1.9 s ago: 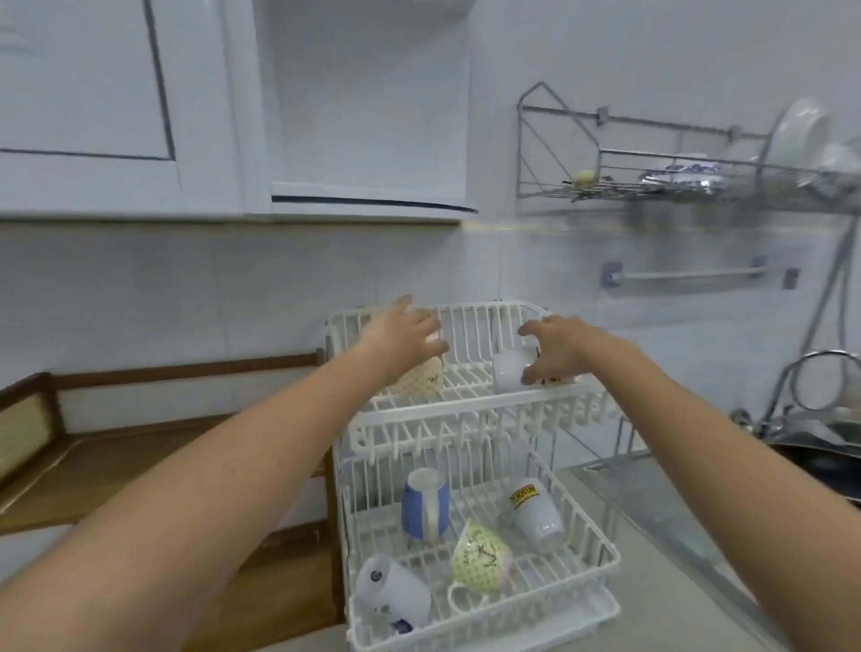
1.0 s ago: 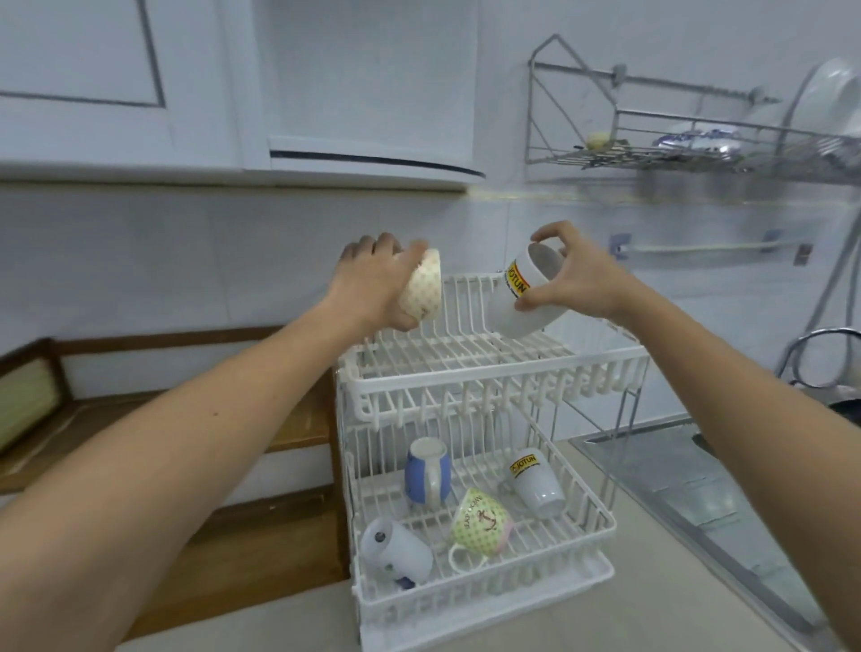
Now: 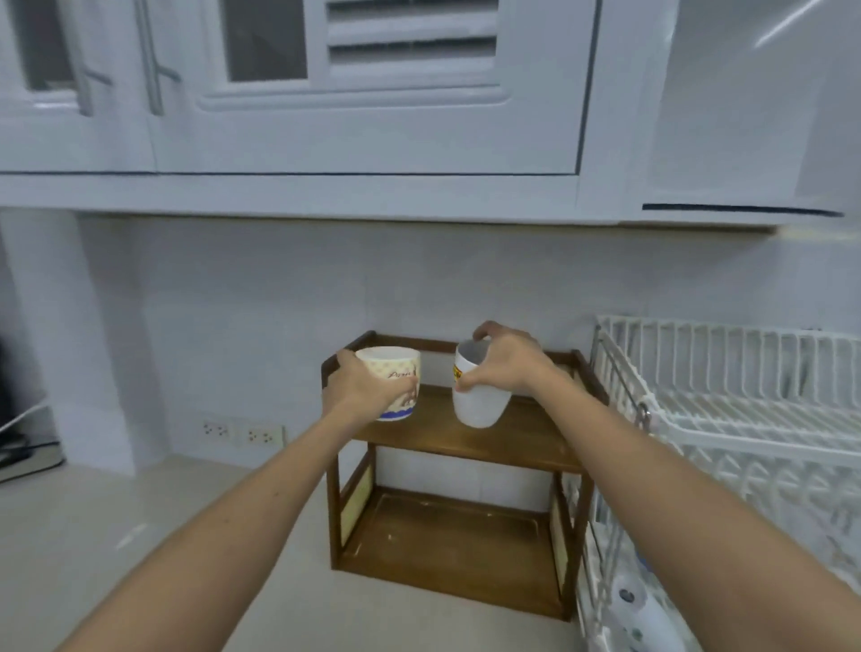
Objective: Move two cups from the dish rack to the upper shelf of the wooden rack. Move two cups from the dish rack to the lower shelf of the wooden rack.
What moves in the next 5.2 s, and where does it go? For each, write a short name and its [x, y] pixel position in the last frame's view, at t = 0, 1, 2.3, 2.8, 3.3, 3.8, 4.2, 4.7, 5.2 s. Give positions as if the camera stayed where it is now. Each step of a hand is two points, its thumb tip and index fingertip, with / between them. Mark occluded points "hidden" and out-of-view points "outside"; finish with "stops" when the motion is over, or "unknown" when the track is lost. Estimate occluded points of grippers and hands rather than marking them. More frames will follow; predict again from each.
white Jotun mug: [480, 386] [459, 392] stops
small white mug with blue logo: [639, 608] [639, 608] [639, 608] [692, 622] outside [394, 540] [387, 506] [384, 509] [382, 513]
green patterned mug: hidden hidden [744, 623] [735, 616] outside [465, 563] [449, 511] [450, 521] [449, 525]
left hand: [410, 377]/[356, 354] [416, 386]/[374, 366] [657, 636]/[673, 607] [651, 627]/[668, 575] outside/[607, 622] [412, 554]/[387, 512] [403, 519]/[378, 493] [397, 527]/[373, 492] outside
right hand: [455, 384]/[473, 337] [436, 391]/[454, 351] outside/[762, 597] outside/[745, 579] outside/[754, 599] [436, 590]/[477, 529] [423, 530]/[464, 497] [430, 549]/[467, 514] outside/[636, 640]

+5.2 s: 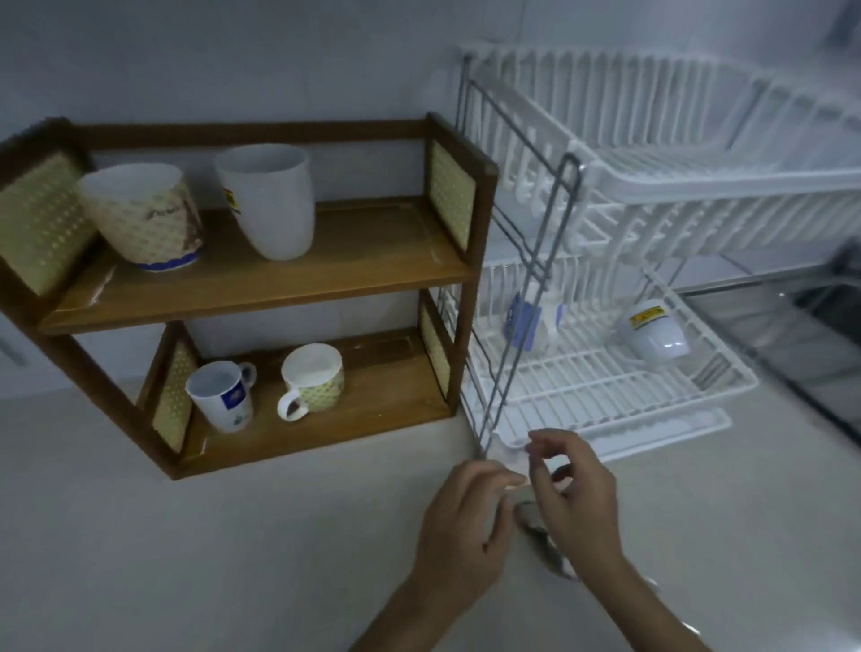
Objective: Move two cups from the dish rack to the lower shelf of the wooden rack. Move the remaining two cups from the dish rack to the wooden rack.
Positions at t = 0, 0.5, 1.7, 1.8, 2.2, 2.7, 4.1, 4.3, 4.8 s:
white Jotun mug: [652, 331] [652, 331] [666, 324] [685, 325] [708, 397] [399, 289] [385, 207] stops
blue and white mug: [533, 320] [533, 320] [604, 338] [627, 345] [514, 458] [296, 417] [364, 375] [390, 366] [398, 352]
left hand: [511, 489]/[527, 471] [587, 340]/[590, 321] [616, 372]/[588, 292] [640, 394]/[607, 308] [546, 515]/[486, 397] [352, 455]/[268, 371] [400, 399]/[343, 348] [415, 391]/[369, 347] [423, 373]/[373, 334]
right hand: [542, 453]/[537, 430] [665, 351]/[672, 326] [644, 347]/[684, 303] [655, 351]/[703, 305] [645, 455]/[727, 355] [339, 331]/[430, 235] [398, 508]/[414, 453] [400, 526]/[420, 469] [401, 524]/[422, 465]

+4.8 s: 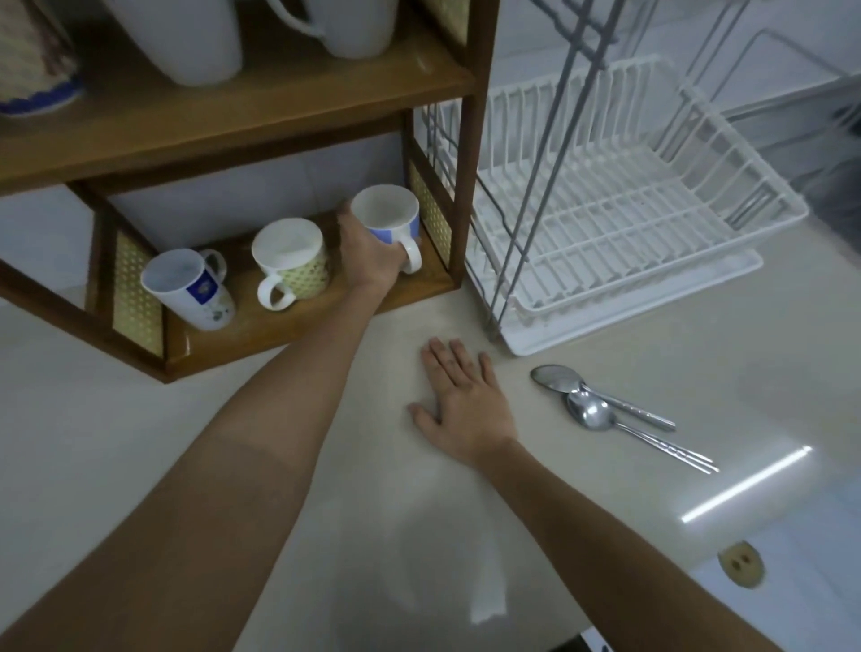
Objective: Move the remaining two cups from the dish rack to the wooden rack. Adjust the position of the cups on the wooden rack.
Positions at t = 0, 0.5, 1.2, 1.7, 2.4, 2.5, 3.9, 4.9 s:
cream Eiffel Tower mug: [32, 61] [32, 61] [32, 61] outside outside outside outside outside
white Jotun mug: [182, 34] [182, 34] [182, 34] outside outside outside outside outside
white Jotun mug: [350, 24] [350, 24] [350, 24] [350, 24] [350, 24] [350, 24] [350, 24] outside
left hand: [418, 243]/[353, 202] [392, 260]/[353, 225] outside outside outside outside outside outside
right hand: [413, 401]/[428, 342] [413, 402]/[426, 343] [152, 4]/outside outside outside outside outside outside

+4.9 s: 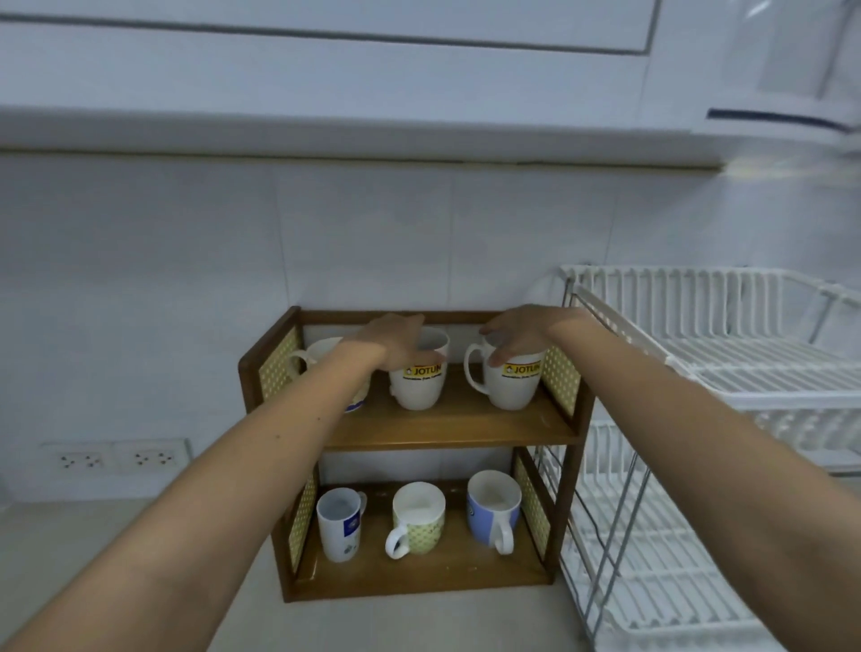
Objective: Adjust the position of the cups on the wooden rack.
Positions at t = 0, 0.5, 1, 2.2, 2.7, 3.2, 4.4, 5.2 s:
left hand: [445, 355]/[422, 321] [447, 358]/[440, 310] [351, 514]/[370, 498] [359, 521]/[353, 501] [354, 522]/[349, 496] [432, 525]/[415, 468] [431, 527]/[418, 479] outside
right hand: [486, 362]/[480, 324] [478, 352]/[481, 316] [441, 509]/[433, 500] [399, 532]/[403, 481] [407, 519]/[412, 468] [495, 513]/[478, 480] [491, 531]/[479, 486] outside

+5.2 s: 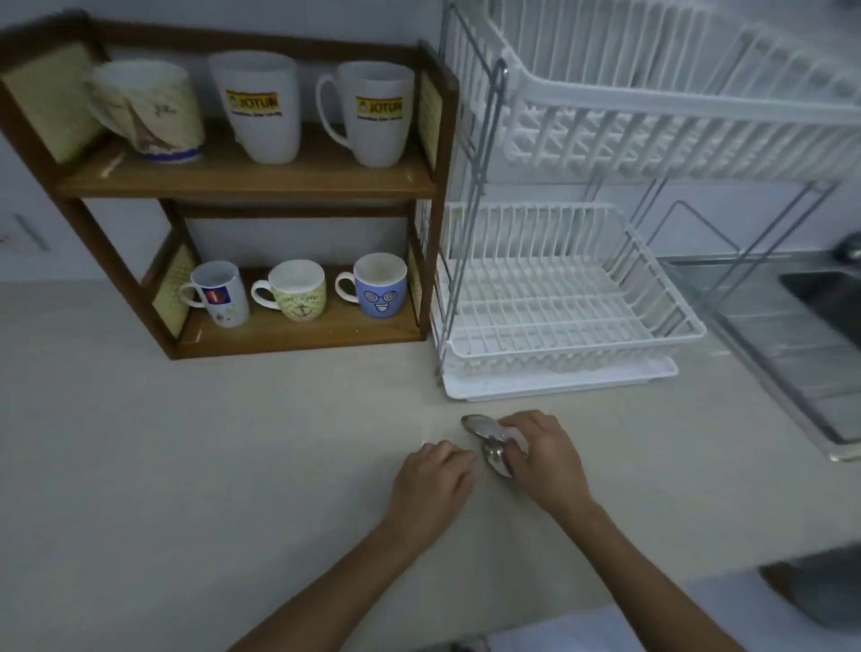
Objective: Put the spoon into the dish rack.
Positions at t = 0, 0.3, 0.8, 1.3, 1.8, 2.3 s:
metal spoon: [499, 436] [499, 436] [497, 440] [501, 441] [562, 293] [511, 307]
metal spoon: [499, 462] [499, 462] [450, 480] [443, 484] [485, 345] [475, 311]
left hand: [469, 472]/[471, 465] [548, 540]/[552, 511] [486, 522]/[474, 516] [472, 485]/[467, 496] [524, 353]/[523, 353] [501, 312]/[496, 314]
right hand: [513, 449]/[503, 430] [558, 476]/[559, 461] [552, 470]/[548, 459] [554, 454]/[547, 463] [584, 315]/[584, 318] [531, 310]/[531, 313]

